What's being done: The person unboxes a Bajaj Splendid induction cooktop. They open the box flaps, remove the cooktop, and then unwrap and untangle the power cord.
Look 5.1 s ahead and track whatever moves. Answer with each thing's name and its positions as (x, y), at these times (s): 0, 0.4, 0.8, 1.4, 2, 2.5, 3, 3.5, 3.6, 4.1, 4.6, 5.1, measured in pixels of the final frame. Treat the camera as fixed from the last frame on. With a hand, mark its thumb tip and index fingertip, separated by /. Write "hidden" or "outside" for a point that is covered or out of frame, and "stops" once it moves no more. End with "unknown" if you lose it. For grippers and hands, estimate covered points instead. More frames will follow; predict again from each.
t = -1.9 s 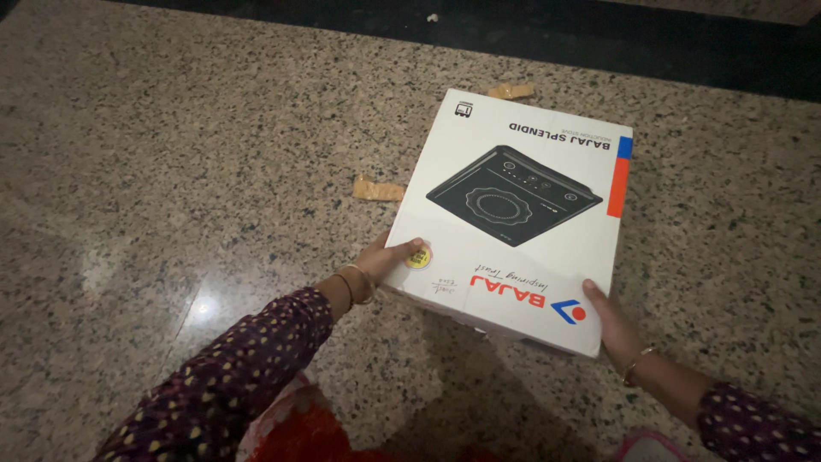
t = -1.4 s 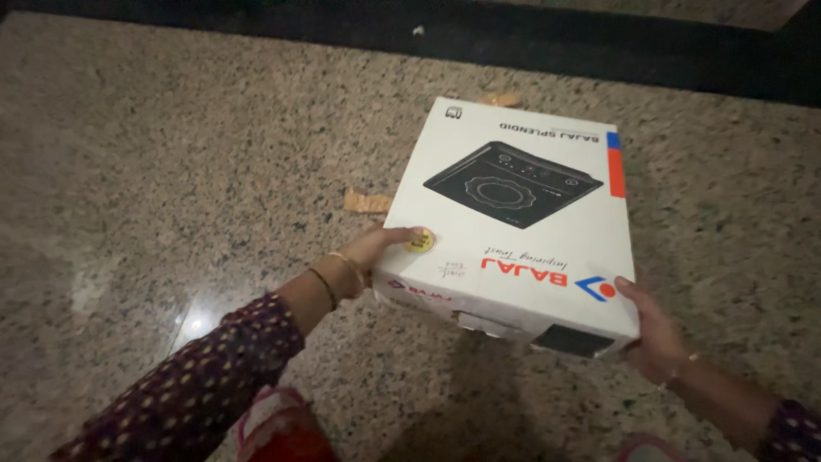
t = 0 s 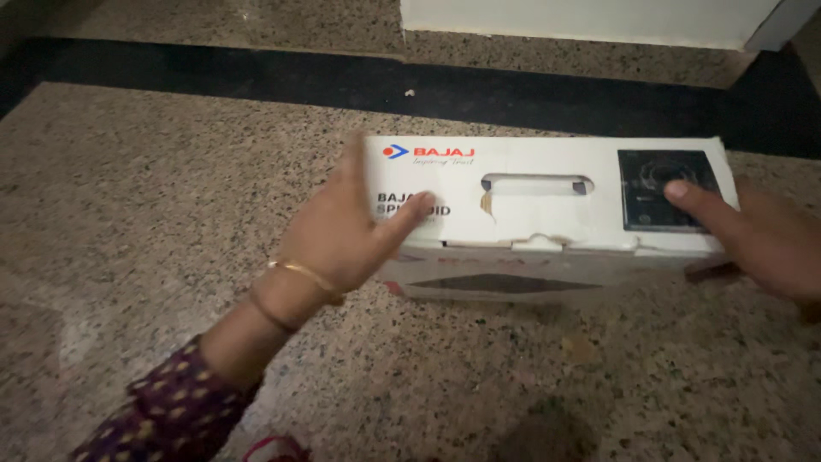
white Bajaj cardboard box: (544, 218) (534, 212) (530, 211) (530, 212) (530, 209) (530, 210) (531, 209) (532, 210) (532, 208) (530, 212) (534, 221) (528, 226)
left hand: (434, 201)/(353, 136) (464, 240)/(427, 130) (469, 229)/(427, 123) (462, 230)/(432, 133) (519, 211)/(491, 115) (517, 198)/(494, 113) (518, 199)/(494, 113) (517, 192)/(494, 111) (517, 190)/(494, 111) (514, 195)/(490, 115) (478, 246)/(481, 135) (376, 246)/(400, 142)
right hand: (670, 190)/(688, 213) (611, 212)/(639, 127) (573, 226)/(599, 133) (567, 221)/(605, 132) (531, 242)/(539, 221) (541, 240)/(540, 220) (525, 269)/(560, 258) (531, 263)/(540, 224) (534, 267)/(547, 252) (599, 279)/(596, 294) (559, 254)/(565, 187) (566, 251)/(557, 180)

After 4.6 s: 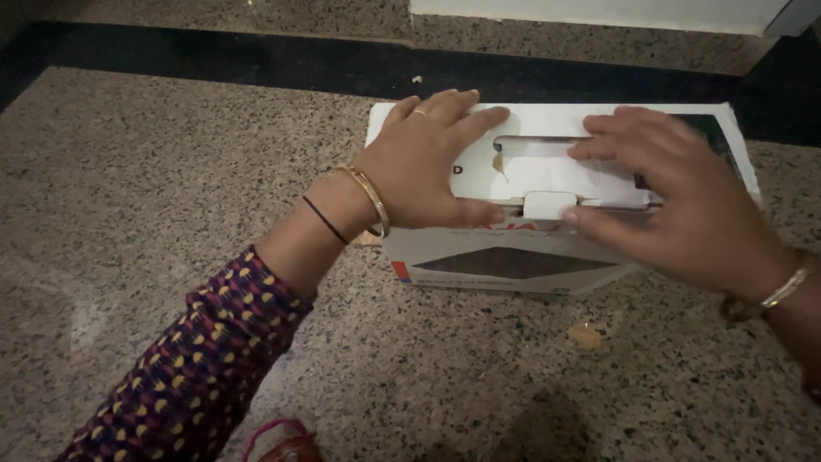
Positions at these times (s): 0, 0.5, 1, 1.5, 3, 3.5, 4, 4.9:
left hand: (495, 222)/(499, 110) (392, 222)/(416, 119) (366, 136)/(373, 70) (447, 229)/(442, 101) (498, 225)/(481, 117) (506, 224)/(489, 114) (508, 221)/(491, 112) (426, 237)/(449, 134)
right hand: (577, 230)/(583, 162) (583, 227)/(575, 156) (588, 216)/(580, 155) (581, 220)/(576, 161) (625, 228)/(623, 134) (607, 176)/(595, 134) (595, 222)/(595, 139) (609, 238)/(601, 135)

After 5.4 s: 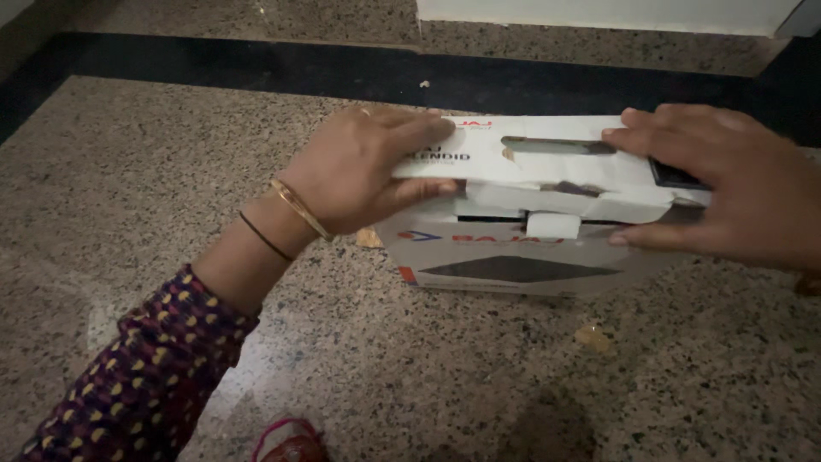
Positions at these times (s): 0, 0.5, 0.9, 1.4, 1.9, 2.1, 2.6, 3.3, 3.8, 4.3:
white Bajaj cardboard box: (549, 205) (551, 214) (551, 207) (551, 208) (547, 201) (548, 198) (547, 189) (544, 183) (542, 171) (542, 173)
left hand: (463, 195)/(454, 129) (452, 155)/(435, 121) (419, 160)/(402, 68) (391, 124)/(401, 116) (377, 100)/(392, 107) (377, 95)/(386, 117) (376, 90)/(361, 90) (383, 91)/(376, 79) (388, 106)/(387, 71) (398, 99)/(398, 75)
right hand: (621, 244)/(615, 137) (696, 157)/(690, 107) (701, 150)/(694, 116) (716, 138)/(726, 97) (734, 108)/(766, 63) (737, 103)/(756, 93) (755, 102)/(777, 90) (712, 110)/(728, 88) (697, 116)/(713, 81) (694, 120)/(706, 82)

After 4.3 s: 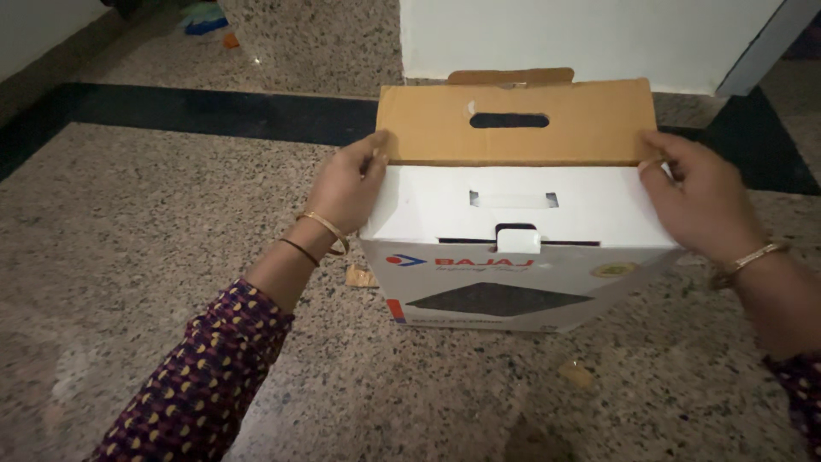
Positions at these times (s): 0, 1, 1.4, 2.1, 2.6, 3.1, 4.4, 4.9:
left hand: (385, 153)/(384, 132) (426, 190)/(427, 168) (428, 193)/(430, 173) (460, 204)/(428, 176) (458, 201)/(429, 172) (457, 203)/(433, 176) (461, 212)/(443, 181) (460, 215)/(446, 185)
right hand: (645, 167)/(653, 135) (603, 196)/(596, 176) (595, 203)/(567, 186) (533, 226)/(535, 211) (544, 167)/(534, 182) (513, 225)/(502, 192) (496, 195)/(504, 214) (501, 205)/(516, 212)

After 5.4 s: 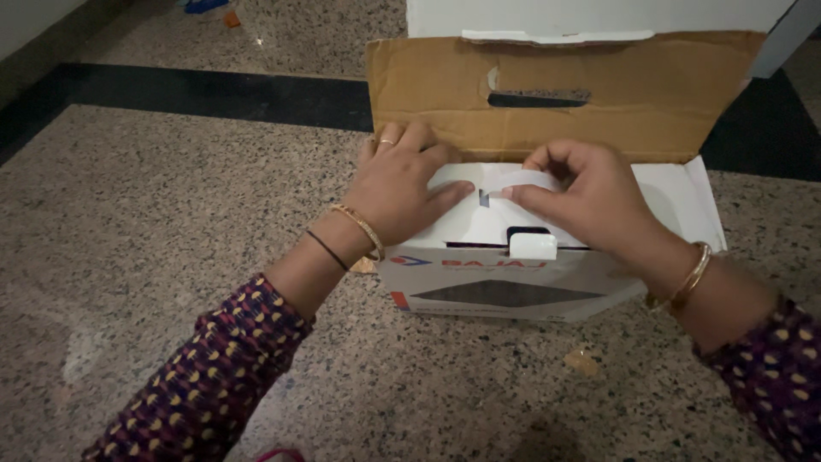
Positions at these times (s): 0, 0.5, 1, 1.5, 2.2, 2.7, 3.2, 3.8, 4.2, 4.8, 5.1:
white Bajaj cardboard box: (538, 201) (536, 196) (540, 195) (540, 199) (538, 200) (542, 205) (541, 216) stops
left hand: (467, 192)/(451, 163) (493, 188)/(460, 132) (499, 185)/(458, 138) (500, 195)/(472, 149) (500, 198)/(473, 154) (490, 193)/(481, 154) (474, 222)/(482, 180) (473, 227)/(478, 178) (472, 227)/(491, 177) (470, 213)/(479, 164) (476, 221)/(481, 161)
right hand: (513, 196)/(523, 187) (517, 184)/(535, 167) (535, 183)/(555, 170) (529, 186)/(534, 155) (526, 188)/(525, 143) (508, 195)/(515, 152) (499, 216)/(515, 183) (521, 217)/(511, 186) (525, 220)/(539, 193) (527, 177)/(541, 162) (538, 223)/(528, 190)

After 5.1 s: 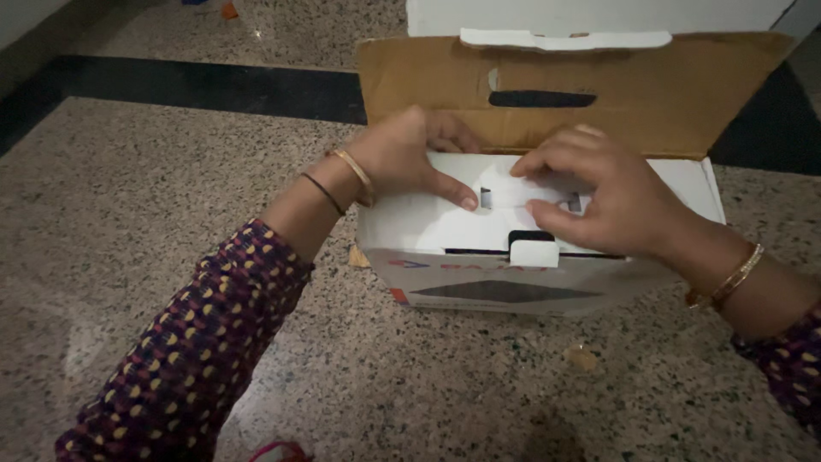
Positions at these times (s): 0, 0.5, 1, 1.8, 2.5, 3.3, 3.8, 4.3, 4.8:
white Bajaj cardboard box: (538, 203) (541, 201) (533, 201) (549, 195) (538, 196) (545, 187) stops
left hand: (472, 212)/(476, 152) (492, 215)/(488, 143) (462, 285)/(469, 121) (396, 73)/(423, 59) (434, 179)/(442, 103) (431, 237)/(446, 114) (430, 260)/(449, 119) (431, 275)/(457, 127) (434, 278)/(462, 126)
right hand: (534, 213)/(523, 180) (536, 219)/(538, 197) (523, 224)/(533, 202) (577, 218)/(596, 215) (551, 264)/(558, 245) (545, 301)/(561, 285) (538, 378)/(524, 325) (535, 368)/(525, 331) (515, 244)/(545, 169)

